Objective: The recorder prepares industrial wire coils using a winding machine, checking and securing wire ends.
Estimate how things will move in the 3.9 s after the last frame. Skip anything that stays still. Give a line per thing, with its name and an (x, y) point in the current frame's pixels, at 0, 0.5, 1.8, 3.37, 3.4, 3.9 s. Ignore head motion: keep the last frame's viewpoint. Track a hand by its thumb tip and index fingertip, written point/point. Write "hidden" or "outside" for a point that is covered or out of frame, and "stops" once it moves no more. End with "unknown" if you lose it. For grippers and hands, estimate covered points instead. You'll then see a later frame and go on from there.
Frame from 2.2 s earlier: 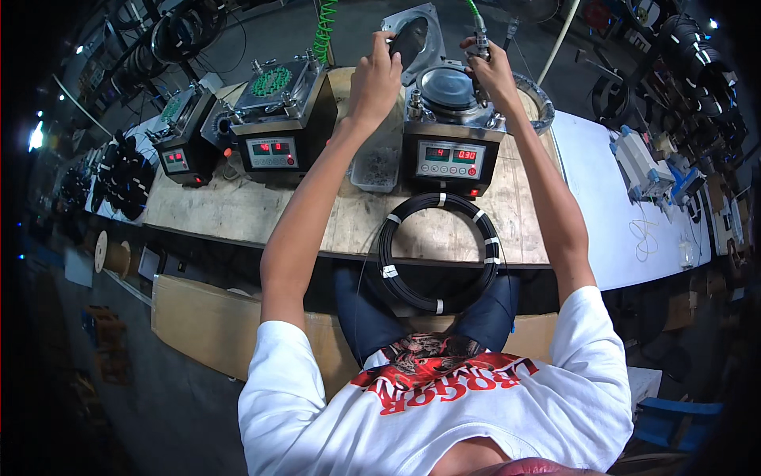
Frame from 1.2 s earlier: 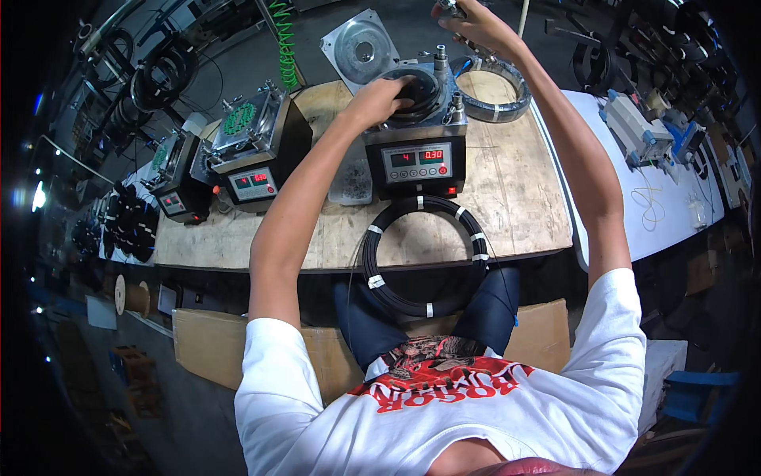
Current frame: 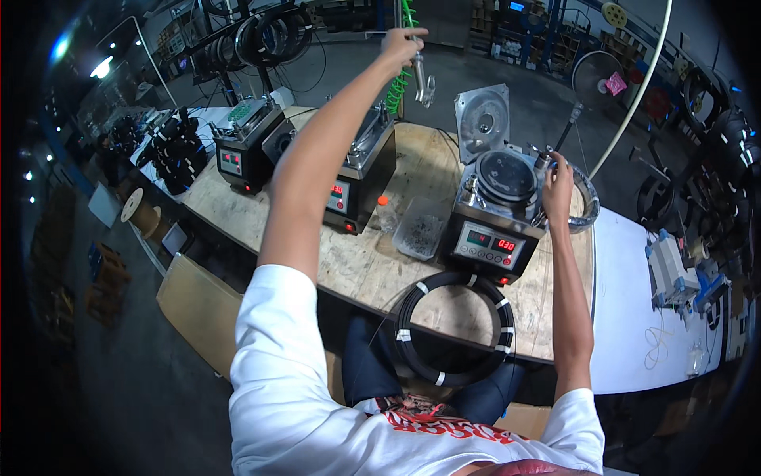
metal air gun with green hose: (420, 75) (408, 104) hidden (392, 103) stops
small clear bottle with orange cap: (386, 215) (386, 215) (387, 205) (531, 137) (533, 140) (513, 158)
left hand: (421, 44)/(425, 33) (423, 70)/(417, 73) (400, 205)/(385, 194) (476, 154)/(476, 126) (476, 153)/(476, 127) (476, 141)/(464, 130)
right hand: (548, 170)/(549, 153) (558, 178)/(557, 157) (553, 171)/(550, 152) (523, 144)/(519, 141) (528, 144)/(526, 142) (526, 159)/(511, 148)

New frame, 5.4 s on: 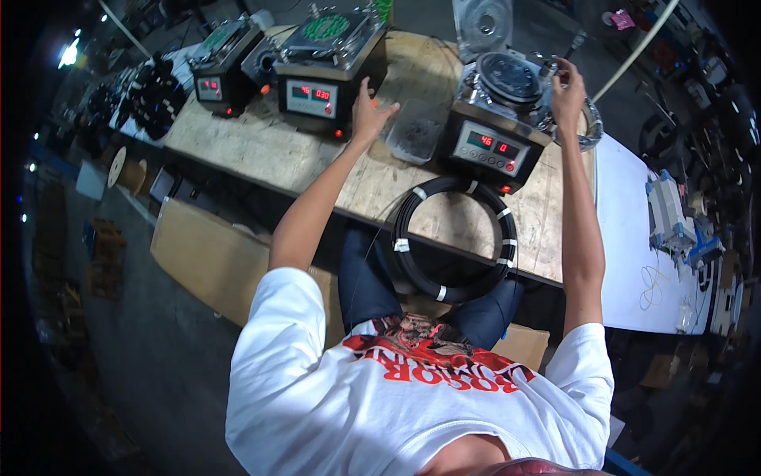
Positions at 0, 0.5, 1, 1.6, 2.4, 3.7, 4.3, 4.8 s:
square metal fixture plate with blue ring: (485, 23) (475, 20) (531, 40) (512, 59) (515, 74) stops
left hand: (397, 106)/(370, 81) (462, 41)/(456, 41) (485, 48)/(514, 13) (482, 51)/(471, 33) (465, 77)/(456, 44) (501, 45)/(502, 31) (388, 230)/(401, 204) (338, 230)/(351, 235)
right hand: (554, 76)/(558, 60) (544, 75)/(546, 58) (559, 50)/(557, 49) (548, 71)/(549, 60) (553, 95)/(554, 88) (535, 58)/(541, 45) (511, 242)/(513, 231) (542, 290)/(543, 275)

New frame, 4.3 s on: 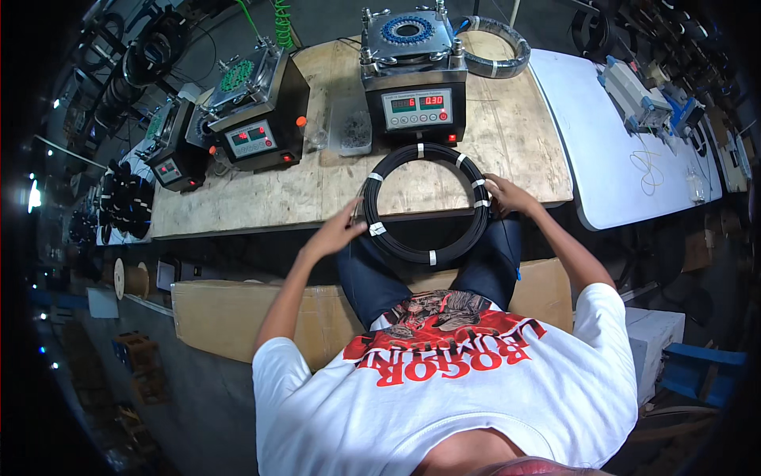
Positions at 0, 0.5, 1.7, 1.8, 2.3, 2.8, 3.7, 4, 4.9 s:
black cable coil with white tape and blue connectors: (426, 203) (425, 208) (431, 194) (428, 191) (424, 187) (400, 196) (404, 198) (417, 192) (432, 189)
left hand: (362, 222)/(362, 194) (312, 238)/(327, 238) (428, 171)/(434, 168) (427, 174)/(432, 172) (440, 186)/(440, 182) (367, 139)/(369, 134) (350, 136)/(353, 129) (371, 125)/(371, 121) (430, 153)/(430, 144)
right hand: (484, 185)/(483, 175) (528, 215)/(524, 201) (455, 142)/(453, 141) (455, 145)/(446, 136) (452, 154)/(441, 154) (463, 154)/(450, 158) (460, 159)/(451, 163) (457, 160)/(448, 163) (444, 167)/(437, 158)

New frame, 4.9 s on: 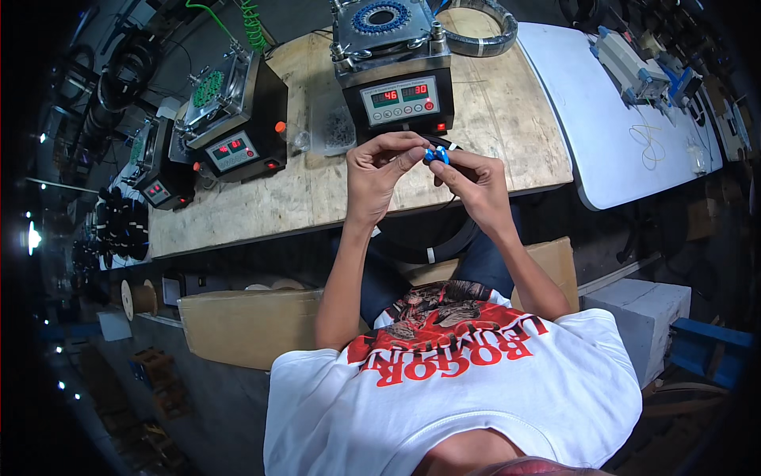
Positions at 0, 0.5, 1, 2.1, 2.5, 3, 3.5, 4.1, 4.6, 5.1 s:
left hand: (418, 155)/(417, 145) (419, 155)/(423, 143) (336, 126)/(338, 116) (363, 117)/(367, 112) (422, 127)/(430, 118) (426, 134)/(432, 122) (430, 140)/(437, 128) (433, 145)/(438, 133) (428, 177)/(432, 153) (393, 253)/(405, 242)
right hand: (435, 169)/(427, 158) (436, 163)/(429, 158) (454, 164)/(446, 164) (446, 156)/(439, 159) (439, 158)/(433, 150) (437, 158)/(432, 150) (440, 157)/(434, 155) (439, 159)/(435, 164) (447, 152)/(436, 163) (468, 180)/(461, 179)

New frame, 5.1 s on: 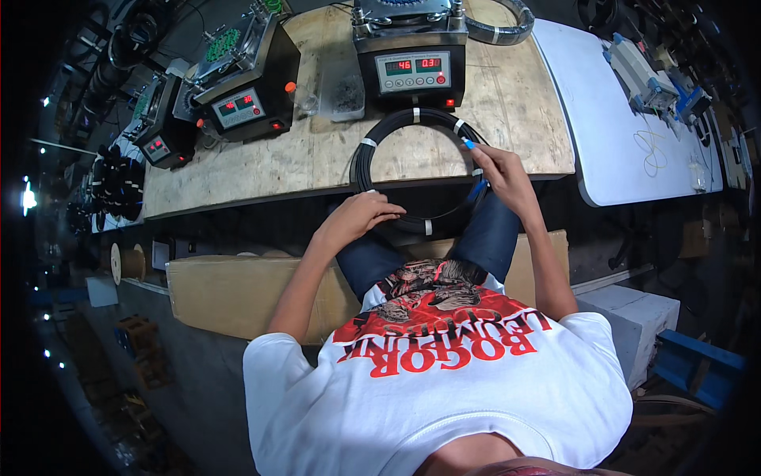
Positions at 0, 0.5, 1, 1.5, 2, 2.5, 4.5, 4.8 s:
black cable coil with white tape and blue connectors: (422, 171) (422, 170) (421, 170) (423, 171) (422, 169) (424, 168) (521, 29) outside
left hand: (390, 221)/(403, 211) (411, 213)/(417, 205) (408, 212)/(410, 202) (367, 188)/(380, 173) (415, 227)/(421, 216) (406, 234)/(419, 210) outside unknown
right hand: (473, 152)/(466, 151) (437, 202)/(435, 193) (436, 206)/(425, 197) (475, 194)/(464, 182) (451, 214)/(444, 210) (454, 212)/(430, 201) (568, 42)/outside unknown

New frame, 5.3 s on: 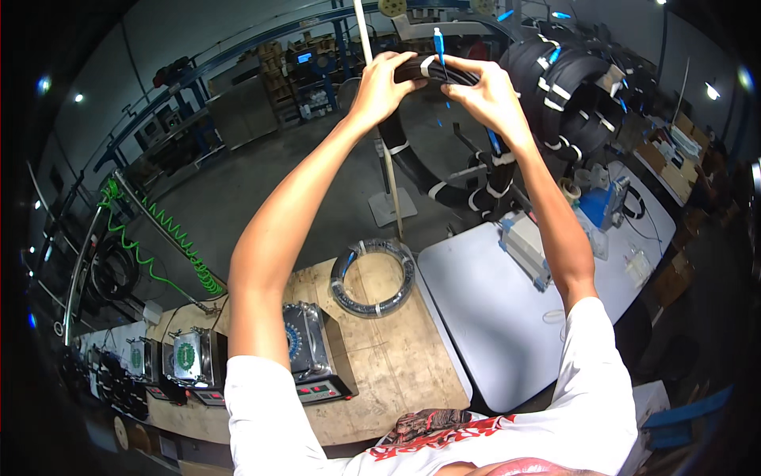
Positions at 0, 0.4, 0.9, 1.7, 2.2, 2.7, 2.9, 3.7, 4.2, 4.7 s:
black cable coil with white tape and blue connectors: (447, 133) (432, 70) (415, 66) (469, 61) (465, 61) hidden hidden hidden hidden hidden
left hand: (421, 83)/(412, 52) (399, 55)/(385, 48) (387, 77)/(373, 67) (386, 84)/(370, 68) (417, 67)/(403, 43) (365, 258)/(375, 231) (293, 364)/(305, 341) (162, 454)/(158, 439) (125, 438)/(119, 427) (121, 395)/(107, 383)
right hand: (450, 89)/(443, 59) (418, 25)/(411, 7) (396, 23)/(388, 7) (468, 22)/(467, 8) (468, 32)/(466, 11) (394, 153)/(386, 148) (340, 271)/(338, 271) (174, 397)/(168, 398) (132, 394)/(128, 398) (124, 389)/(123, 390)

